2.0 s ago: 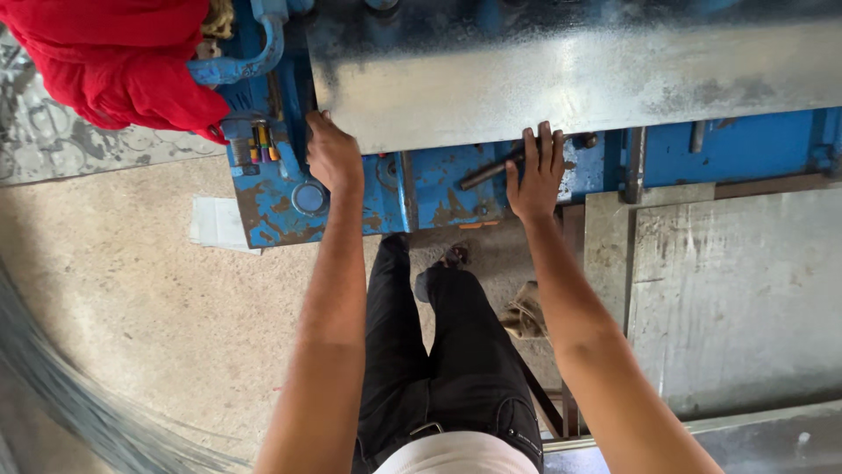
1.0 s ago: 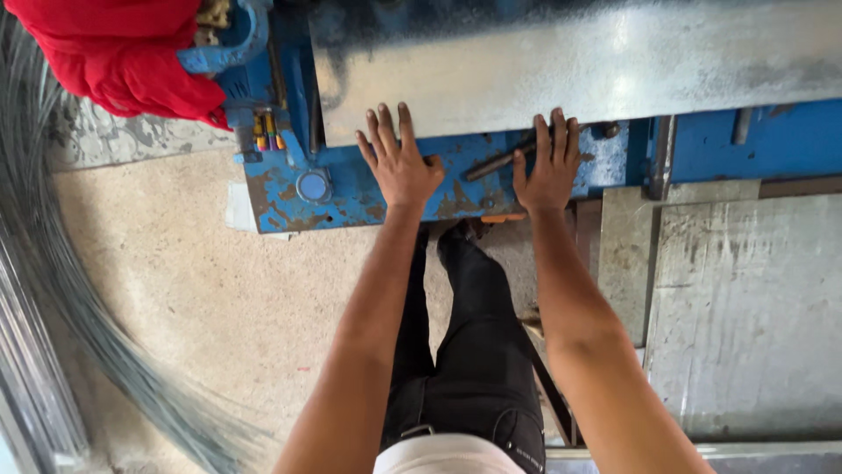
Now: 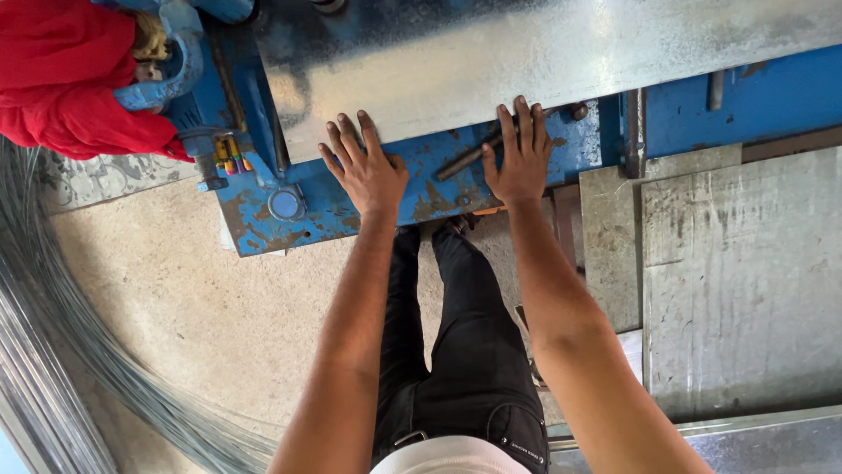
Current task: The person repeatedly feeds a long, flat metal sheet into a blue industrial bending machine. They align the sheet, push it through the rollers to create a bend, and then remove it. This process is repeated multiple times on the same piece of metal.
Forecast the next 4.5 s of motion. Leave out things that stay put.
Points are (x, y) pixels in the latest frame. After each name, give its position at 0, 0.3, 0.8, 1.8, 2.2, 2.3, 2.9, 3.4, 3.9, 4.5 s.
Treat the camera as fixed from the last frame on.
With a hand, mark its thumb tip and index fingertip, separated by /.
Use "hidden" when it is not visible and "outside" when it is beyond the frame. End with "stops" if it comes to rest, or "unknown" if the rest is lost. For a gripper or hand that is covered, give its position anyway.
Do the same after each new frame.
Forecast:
long galvanized metal sheet: (553, 55) (553, 56) (571, 47) (569, 42) (551, 43) (546, 41) (545, 49) (532, 55) (524, 57) (533, 52)
left hand: (383, 157)/(357, 111) (382, 155)/(357, 111) (395, 149)/(365, 112) (388, 141)/(372, 106) (388, 143)/(377, 102) (387, 145)/(376, 104) (385, 142)/(378, 100) (382, 139)/(373, 98) stops
right hand: (489, 143)/(501, 109) (489, 142)/(501, 109) (491, 142)/(503, 106) (489, 140)/(503, 110) (486, 128)/(524, 105) (487, 128)/(534, 107) (484, 124)/(542, 97) (477, 124)/(541, 95) stops

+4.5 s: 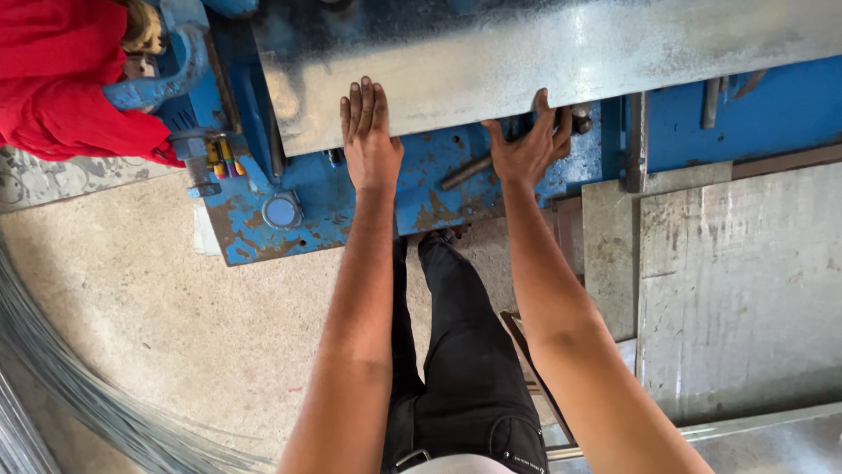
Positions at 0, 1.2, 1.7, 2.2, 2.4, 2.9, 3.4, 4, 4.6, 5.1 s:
long galvanized metal sheet: (546, 50) (600, 32) (607, 29) (652, 22) (648, 21) (640, 37) outside (823, 22) (763, 213) (762, 289)
left hand: (381, 127)/(376, 83) (380, 112)/(375, 65) (389, 113)/(385, 67) (394, 114)/(393, 68) (390, 112)/(389, 68) (374, 109)/(369, 65) (368, 104)/(359, 83) (286, 39)/(258, 41) (507, 288)/(498, 281) (626, 395)/(616, 381)
right hand: (479, 119)/(548, 88) (482, 108)/(541, 78) (493, 108)/(553, 75) (499, 113)/(557, 79) (496, 112)/(553, 77) (478, 112)/(533, 87) (482, 108)/(518, 83) (527, 249)/(509, 251) (581, 303)/(570, 298) (641, 437)/(637, 424)

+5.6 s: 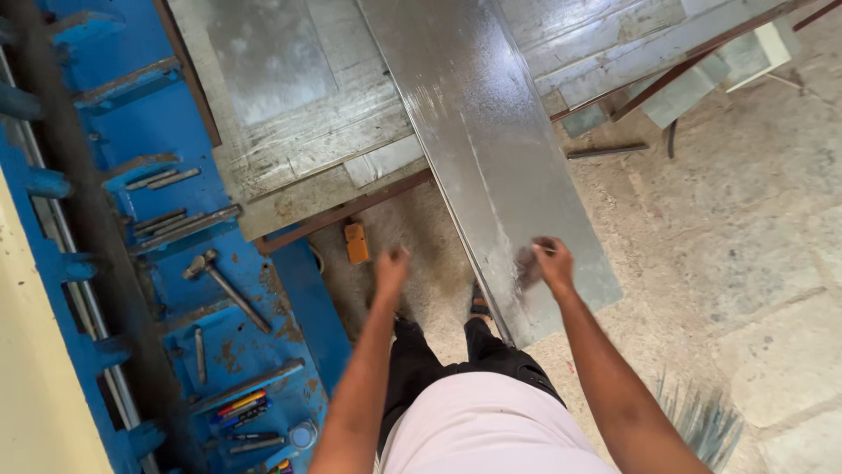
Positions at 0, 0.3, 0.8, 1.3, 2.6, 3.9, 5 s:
long galvanized metal sheet: (474, 112) (503, 156) (506, 174) (478, 182) (236, 224) (226, 247) (142, 275)
left hand: (408, 249)/(407, 252) (485, 298)/(476, 288) (490, 295)/(481, 296) (424, 315)/(436, 320) (189, 360)/(182, 358) (294, 433)/(294, 442) outside
right hand: (532, 243)/(539, 235) (581, 246)/(592, 240) (579, 239)/(588, 243) (547, 274)/(547, 289) (327, 380)/(333, 372) (328, 221)/(334, 223) (266, 259)/(275, 265)

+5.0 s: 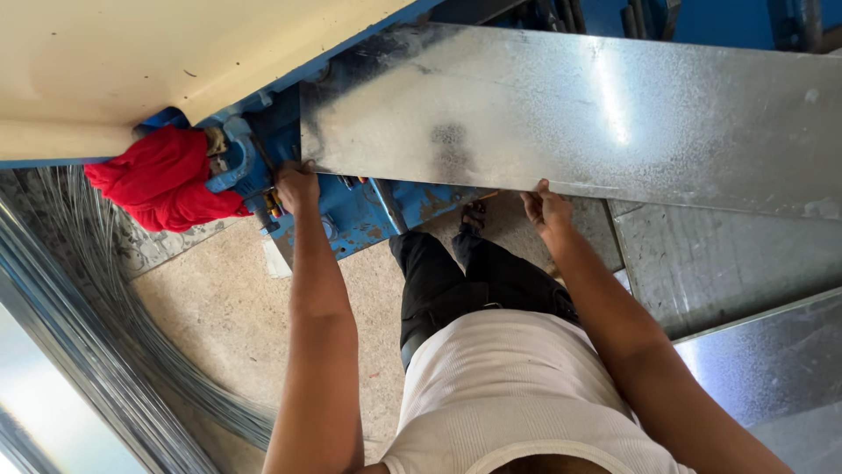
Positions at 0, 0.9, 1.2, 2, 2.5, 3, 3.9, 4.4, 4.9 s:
long galvanized metal sheet: (592, 116) (602, 101) (609, 91) (558, 76) (514, 78) (536, 62) (512, 63) (492, 77) (484, 92)
left hand: (311, 162)/(298, 165) (398, 156)/(392, 141) (396, 151)/(394, 143) (390, 155)/(393, 151) (391, 156)/(392, 146) (395, 150)/(398, 149) (398, 152)/(399, 139) (408, 156)/(410, 146) (409, 154)/(412, 144)
right hand: (543, 178)/(535, 187) (534, 159)/(529, 168) (532, 159)/(524, 169) (515, 167)/(504, 180) (506, 154)/(499, 161) (501, 114)/(499, 125) (505, 96)/(502, 106) (504, 107)/(507, 113) (495, 105)/(499, 107)

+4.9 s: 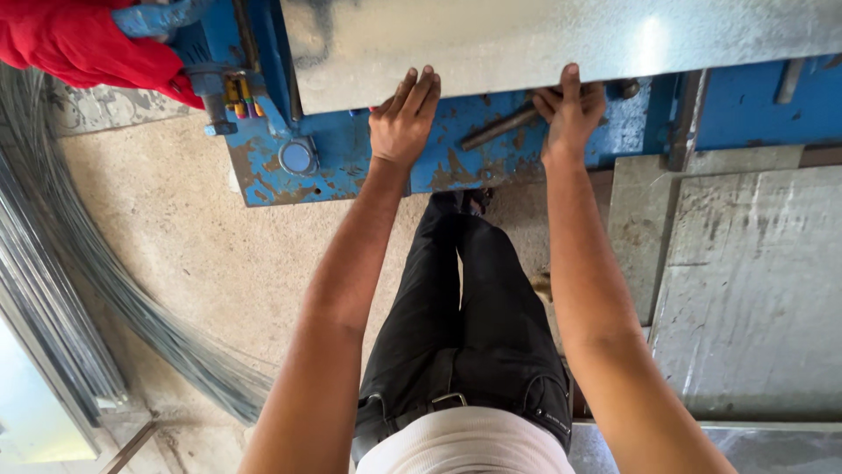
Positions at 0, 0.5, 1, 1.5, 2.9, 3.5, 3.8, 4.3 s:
long galvanized metal sheet: (566, 39) (551, 36) (565, 27) outside outside outside outside outside
left hand: (423, 89)/(433, 76) (427, 88)/(442, 76) (402, 84)/(399, 54) (396, 80)/(392, 52) (393, 75)/(388, 50) (391, 78)/(385, 49) (398, 84)/(402, 60) (400, 87)/(401, 73)
right hand: (572, 66)/(571, 69) (589, 63)/(575, 77) (582, 64)/(574, 72) (576, 59)/(571, 76) (671, 85)/(713, 36) (651, 106)/(692, 44) (657, 108)/(697, 46) (664, 107)/(677, 38)

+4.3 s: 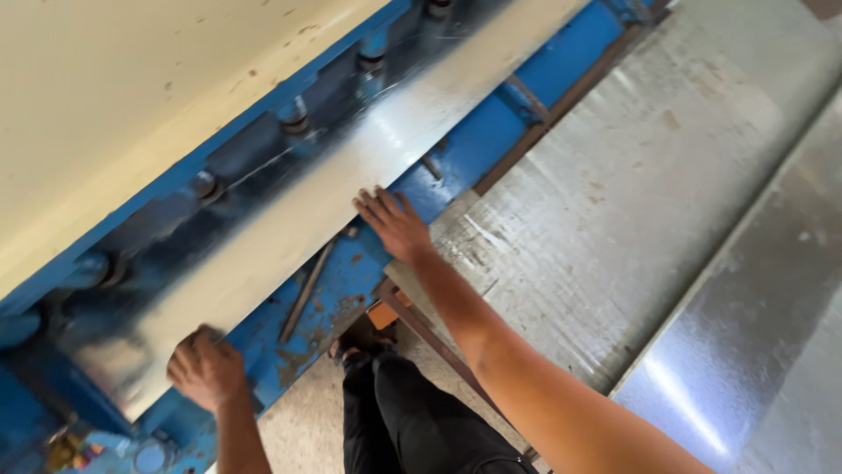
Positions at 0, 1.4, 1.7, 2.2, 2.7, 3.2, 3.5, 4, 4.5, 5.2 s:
long galvanized metal sheet: (362, 151) (295, 185) (290, 189) (293, 198) (287, 200) (284, 194) (282, 191) (291, 188) (298, 186) (300, 187)
left hand: (216, 344)/(209, 336) (200, 341)/(190, 328) (203, 343)/(191, 328) (207, 343)/(194, 325) (195, 338)/(189, 326) (192, 335)/(187, 325) (186, 332)/(183, 326) (183, 332)/(179, 325) (183, 332)/(179, 327) (193, 336)/(191, 328)
right hand: (391, 224)/(355, 196) (355, 203)/(350, 194) (354, 201)/(342, 191) (360, 202)/(339, 189) (350, 209)/(338, 188) (351, 202)/(337, 186) (342, 213)/(338, 187) (334, 215)/(337, 189) (333, 218)/(335, 191) (332, 211)/(335, 179)

